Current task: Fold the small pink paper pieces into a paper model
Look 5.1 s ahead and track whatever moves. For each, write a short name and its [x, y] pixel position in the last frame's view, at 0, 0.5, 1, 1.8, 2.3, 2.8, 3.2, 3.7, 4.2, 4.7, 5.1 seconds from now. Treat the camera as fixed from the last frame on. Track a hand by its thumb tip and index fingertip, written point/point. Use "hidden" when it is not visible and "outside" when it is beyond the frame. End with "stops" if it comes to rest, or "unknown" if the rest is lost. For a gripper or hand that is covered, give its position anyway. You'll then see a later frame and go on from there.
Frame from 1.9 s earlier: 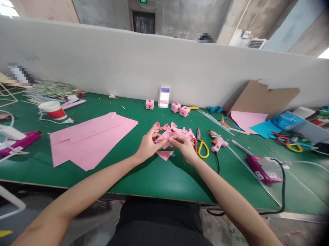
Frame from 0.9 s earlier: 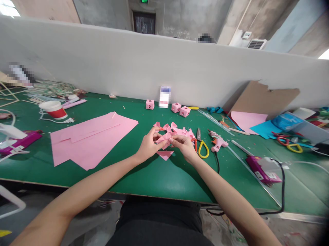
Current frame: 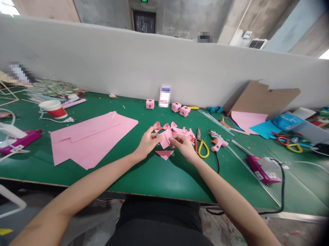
left hand: [163, 136]/[161, 130] [166, 139]/[162, 131] [165, 138]/[161, 130] [166, 137]/[160, 129] [168, 142]/[165, 133] [165, 140]/[164, 133] [164, 139]/[162, 131] [166, 140]/[164, 133] stops
right hand: [169, 139]/[169, 142] [168, 139]/[169, 143] [166, 141]/[168, 145] [164, 144]/[164, 147] [170, 138]/[171, 138] [169, 139]/[167, 139] [169, 139]/[165, 138] [166, 142]/[168, 140] [168, 139]/[169, 140] [166, 143]/[166, 143] [168, 139]/[168, 142]

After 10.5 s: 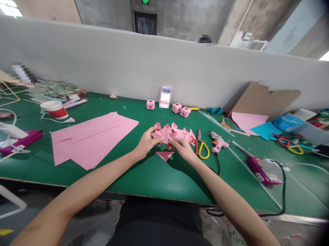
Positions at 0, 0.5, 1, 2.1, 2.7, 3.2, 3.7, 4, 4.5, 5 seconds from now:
right hand: [168, 140]/[166, 146] [165, 145]/[168, 149] [163, 146]/[165, 150] [168, 144]/[167, 142] [169, 140]/[169, 141] stops

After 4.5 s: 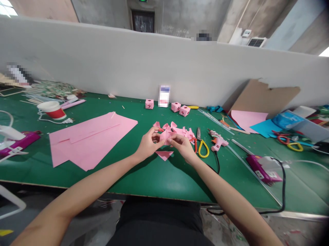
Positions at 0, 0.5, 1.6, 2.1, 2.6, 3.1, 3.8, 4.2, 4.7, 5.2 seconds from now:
right hand: [168, 140]/[169, 141] [168, 139]/[168, 141] [166, 141]/[168, 147] [166, 142]/[167, 146] [166, 142]/[167, 147] [165, 142]/[166, 145] [172, 135]/[170, 136] [171, 139]/[167, 135] [166, 142]/[167, 139] [166, 142]/[168, 143]

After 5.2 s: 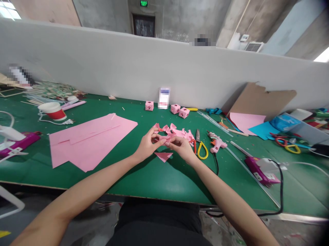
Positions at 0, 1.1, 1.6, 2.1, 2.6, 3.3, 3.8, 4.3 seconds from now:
right hand: [166, 144]/[168, 145] [168, 140]/[168, 141] [167, 141]/[166, 142] [168, 139]/[168, 141] [170, 138]/[170, 142] [168, 139]/[170, 143] [170, 139]/[169, 144] [173, 135]/[170, 145]

